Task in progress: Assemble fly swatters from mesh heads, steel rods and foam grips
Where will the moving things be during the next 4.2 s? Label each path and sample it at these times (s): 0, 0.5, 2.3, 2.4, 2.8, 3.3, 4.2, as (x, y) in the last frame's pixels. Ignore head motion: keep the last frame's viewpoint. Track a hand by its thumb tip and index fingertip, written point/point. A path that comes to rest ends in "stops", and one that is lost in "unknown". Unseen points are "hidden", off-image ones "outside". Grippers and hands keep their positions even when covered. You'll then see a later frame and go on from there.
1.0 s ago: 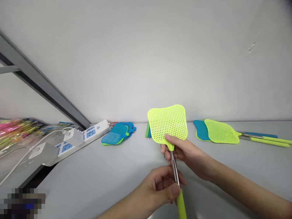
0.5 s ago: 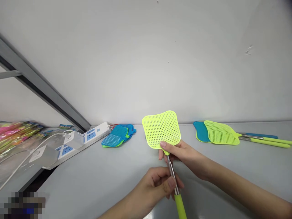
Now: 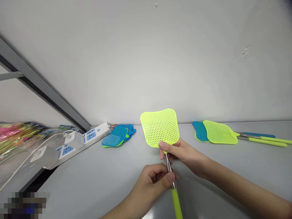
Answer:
neon yellow-green telescopic fly swatter: (167, 159) (167, 159) (147, 150) (147, 146) (147, 146) (152, 151) (158, 166)
left hand: (175, 173)/(179, 181) (175, 172)/(172, 186) (145, 146)/(163, 152) (143, 144)/(159, 143) (142, 143)/(152, 136) (148, 148)/(155, 146) (154, 159)/(156, 180)

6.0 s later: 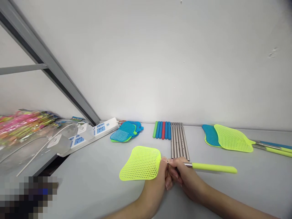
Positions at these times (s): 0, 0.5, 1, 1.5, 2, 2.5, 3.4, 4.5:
neon yellow-green telescopic fly swatter: (171, 163) (171, 162) (169, 165) (171, 166) (173, 170) (170, 169) (169, 164) (176, 167)
left hand: (166, 157)/(169, 178) (165, 156)/(166, 178) (156, 159)/(164, 182) (160, 160)/(164, 183) unknown
right hand: (168, 160)/(178, 179) (169, 160)/(179, 179) (166, 162)/(168, 182) (165, 165)/(169, 182) (170, 165)/(174, 186) (168, 160)/(172, 188) (169, 159)/(179, 176) (179, 162)/(190, 179)

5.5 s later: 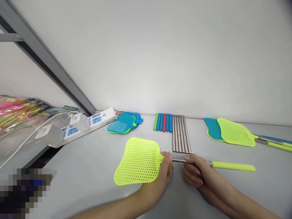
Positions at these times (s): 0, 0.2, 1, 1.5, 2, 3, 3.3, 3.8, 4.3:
neon yellow-green telescopic fly swatter: (180, 161) (180, 161) (182, 160) (183, 159) (184, 158) (182, 160) (182, 161) (176, 173) (176, 175)
left hand: (170, 152)/(166, 173) (170, 152)/(166, 174) (168, 151)/(164, 174) (168, 151)/(164, 173) (165, 150)/(162, 170) (150, 147)/(164, 161) (157, 149)/(171, 162) (186, 176)/(189, 191) (184, 176)/(185, 188)
right hand: (185, 155)/(198, 172) (185, 155)/(199, 173) (188, 155)/(202, 172) (191, 155)/(205, 172) (193, 154)/(209, 171) (191, 155)/(206, 174) (190, 155)/(203, 179) (185, 164)/(195, 196) (183, 165)/(193, 196)

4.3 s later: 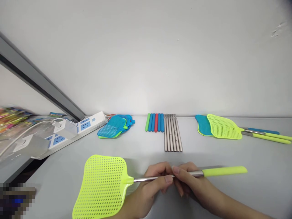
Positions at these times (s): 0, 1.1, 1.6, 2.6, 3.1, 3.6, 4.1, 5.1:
neon yellow-green telescopic fly swatter: (165, 177) (167, 176) (167, 177) (164, 161) (164, 158) (164, 159) (160, 162) (156, 172)
left hand: (172, 177)/(174, 190) (179, 182)/(181, 187) (175, 172)/(176, 187) (164, 153)/(154, 169) (160, 152)/(150, 167) (160, 152)/(153, 170) (166, 157)/(157, 171) (174, 167)/(178, 188)
right hand: (172, 166)/(182, 196) (173, 165)/(182, 192) (172, 166)/(183, 196) (178, 155)/(192, 169) (180, 153)/(195, 166) (180, 150)/(194, 166) (177, 154)/(184, 179) (174, 157)/(180, 186)

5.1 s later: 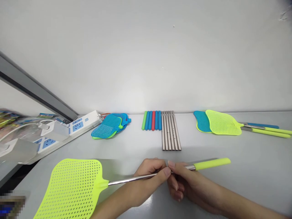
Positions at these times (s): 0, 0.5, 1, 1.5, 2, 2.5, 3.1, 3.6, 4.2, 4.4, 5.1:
neon yellow-green telescopic fly swatter: (153, 175) (152, 173) (152, 174) (152, 173) (153, 170) (153, 166) (156, 164) (159, 162) (160, 162) stops
left hand: (172, 169)/(176, 191) (165, 166)/(166, 188) (166, 167)/(166, 187) (164, 166)/(167, 183) (166, 163)/(164, 183) (163, 161)/(155, 176) (162, 159)/(155, 174) (162, 159)/(155, 174) (161, 158)/(154, 173) (161, 158)/(154, 173) (159, 156)/(150, 171)
right hand: (172, 158)/(179, 189) (172, 159)/(183, 184) (170, 163)/(185, 184) (170, 161)/(184, 184) (171, 159)/(184, 180) (171, 156)/(186, 170) (173, 154)/(189, 167) (176, 154)/(192, 169) (178, 154)/(195, 168) (179, 154)/(195, 167) (180, 151)/(196, 163)

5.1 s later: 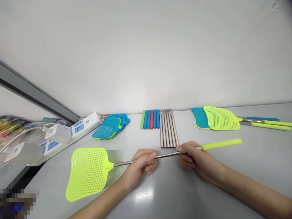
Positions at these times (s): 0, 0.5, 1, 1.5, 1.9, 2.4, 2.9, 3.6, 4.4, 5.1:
neon yellow-green telescopic fly swatter: (157, 157) (159, 155) (161, 153) (156, 155) (145, 171) (142, 174) (141, 173) (142, 174) (142, 174) (143, 176)
left hand: (156, 153)/(148, 167) (154, 152)/(146, 167) (153, 151)/(143, 164) (153, 150)/(145, 167) (168, 166)/(164, 185) (166, 162)/(172, 193) (166, 161)/(172, 190) (166, 162)/(169, 188) (166, 162)/(173, 191) (169, 164)/(172, 191)
right hand: (177, 148)/(192, 159) (180, 145)/(197, 156) (184, 142)/(202, 152) (180, 143)/(190, 164) (170, 156)/(175, 187) (168, 159)/(178, 189) (168, 158)/(178, 186) (169, 158)/(178, 185) (168, 162)/(175, 188) (168, 165)/(177, 187)

